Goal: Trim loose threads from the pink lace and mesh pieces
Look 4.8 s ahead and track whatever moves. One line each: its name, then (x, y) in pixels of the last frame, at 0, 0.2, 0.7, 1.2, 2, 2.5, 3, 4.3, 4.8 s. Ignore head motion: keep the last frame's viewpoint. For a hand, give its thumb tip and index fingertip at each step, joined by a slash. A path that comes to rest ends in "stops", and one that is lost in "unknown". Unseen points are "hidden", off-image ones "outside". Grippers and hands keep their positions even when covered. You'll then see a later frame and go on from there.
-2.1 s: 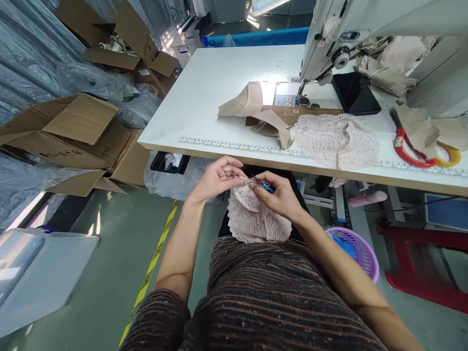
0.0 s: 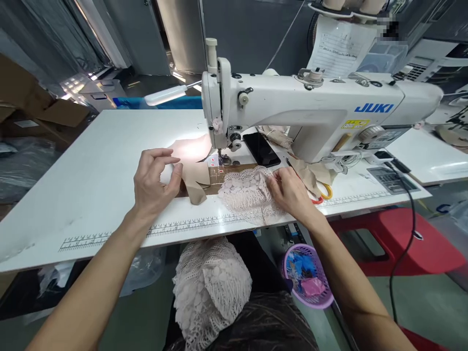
stack of pink lace pieces: (212, 288) (212, 288) (212, 288) (212, 288) (212, 288) (212, 288) (212, 288) (222, 293) (220, 294)
pink lace piece: (250, 192) (246, 216) (214, 314) (211, 316) (210, 306) (208, 306) (210, 304) hidden hidden
left hand: (182, 168)/(181, 164) (206, 206)/(204, 189) (204, 303)/(203, 264) (197, 296)/(196, 294) (195, 291)/(186, 285) (195, 291)/(195, 276) (197, 289)/(194, 284) (223, 284)/(220, 273) (216, 286)/(206, 289)
right hand: (269, 180)/(271, 185) (251, 218)/(251, 217) (211, 312)/(209, 276) (205, 299)/(200, 290) (202, 286)/(211, 280) (197, 294)/(210, 277) (197, 288)/(211, 279) unknown

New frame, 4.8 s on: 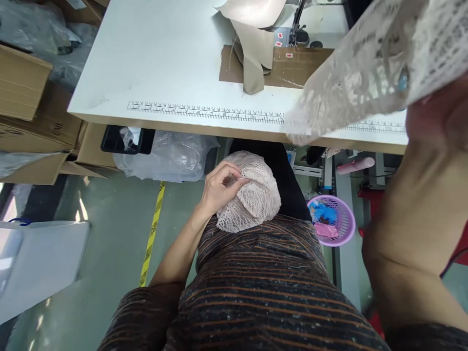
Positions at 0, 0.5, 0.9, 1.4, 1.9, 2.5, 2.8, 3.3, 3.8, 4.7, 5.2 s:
stack of pink lace pieces: (249, 192) (249, 191) (245, 191) (245, 173) (243, 168) stops
pink lace piece: hidden hidden (292, 214) (242, 228) (241, 213) stops
left hand: (249, 181)/(240, 181) (243, 196)/(240, 196) (248, 180)/(245, 180) (248, 184)/(237, 180) (243, 188)/(247, 184) (246, 198)/(240, 191) (244, 193)/(236, 191) (241, 190)/(234, 187) (242, 191)/(233, 173) (236, 187)/(229, 174) (239, 192)/(231, 175)

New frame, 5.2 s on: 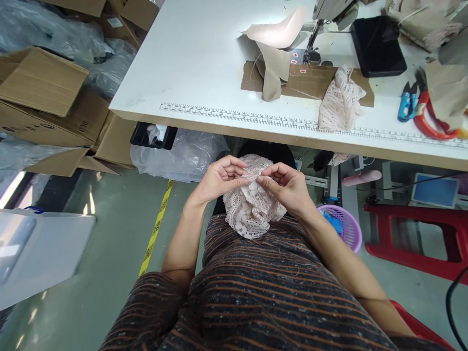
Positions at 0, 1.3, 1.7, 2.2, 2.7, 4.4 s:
stack of pink lace pieces: (255, 166) (255, 166) (255, 166) (255, 166) (255, 166) (254, 187)
pink lace piece: (252, 206) (250, 204) (251, 203) (251, 202) (251, 191) hidden
left hand: (252, 186)/(245, 170) (251, 183)/(243, 179) (254, 181)/(244, 172) (252, 178)/(242, 158) (251, 168)/(241, 156) unknown
right hand: (254, 182)/(263, 178) (257, 184)/(264, 183) (259, 181)/(267, 183) (261, 178)/(265, 176) (257, 169)/(261, 166) (271, 180)/(268, 174)

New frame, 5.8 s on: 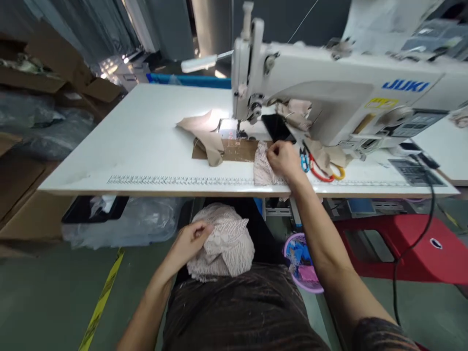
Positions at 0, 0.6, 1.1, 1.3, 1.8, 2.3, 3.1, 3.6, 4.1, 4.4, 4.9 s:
pink lace piece: (265, 164) (285, 176) (229, 225) (225, 235) (225, 235) (217, 238) (214, 239) stops
left hand: (217, 227)/(206, 240) (223, 239)/(221, 233) (230, 229)/(220, 242) (227, 230)/(219, 240) (211, 248)/(211, 241) (217, 240)/(216, 242) (210, 232)/(207, 234) (210, 232)/(204, 214) (210, 226)/(207, 210) stops
right hand: (269, 149)/(269, 152) (292, 158)/(296, 151) (230, 217)/(222, 220) (224, 239)/(221, 232) (231, 233)/(228, 230) (216, 246)/(219, 246) (215, 236)/(219, 243) (209, 231)/(222, 228) (211, 234)/(212, 219) (214, 230)/(212, 220) (213, 231)/(210, 222)

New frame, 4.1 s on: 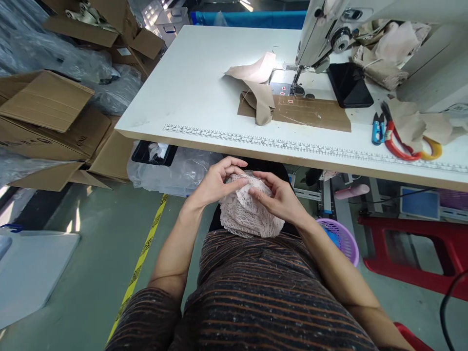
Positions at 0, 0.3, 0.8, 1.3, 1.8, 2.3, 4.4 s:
stack of pink lace pieces: (251, 213) (251, 213) (251, 213) (251, 213) (251, 213) (251, 199) (172, 68)
pink lace piece: (249, 196) (248, 196) (248, 196) (249, 195) (251, 194) (322, 129) (304, 131)
left hand: (250, 183)/(247, 168) (249, 183)/(247, 167) (248, 183)/(246, 167) (243, 181)/(245, 171) (239, 172)/(243, 168) (243, 201)/(241, 170) (156, 56)/(163, 62)
right hand: (250, 190)/(250, 178) (252, 188)/(249, 179) (251, 188)/(247, 181) (253, 188)/(247, 188) (255, 184)/(248, 183) (342, 101)/(343, 88) (321, 133)/(319, 112)

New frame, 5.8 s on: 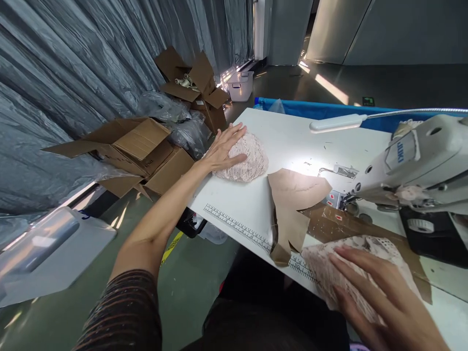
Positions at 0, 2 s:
pink lace piece: (355, 268) (364, 269)
right hand: (341, 291)/(331, 261) (256, 183)/(258, 188)

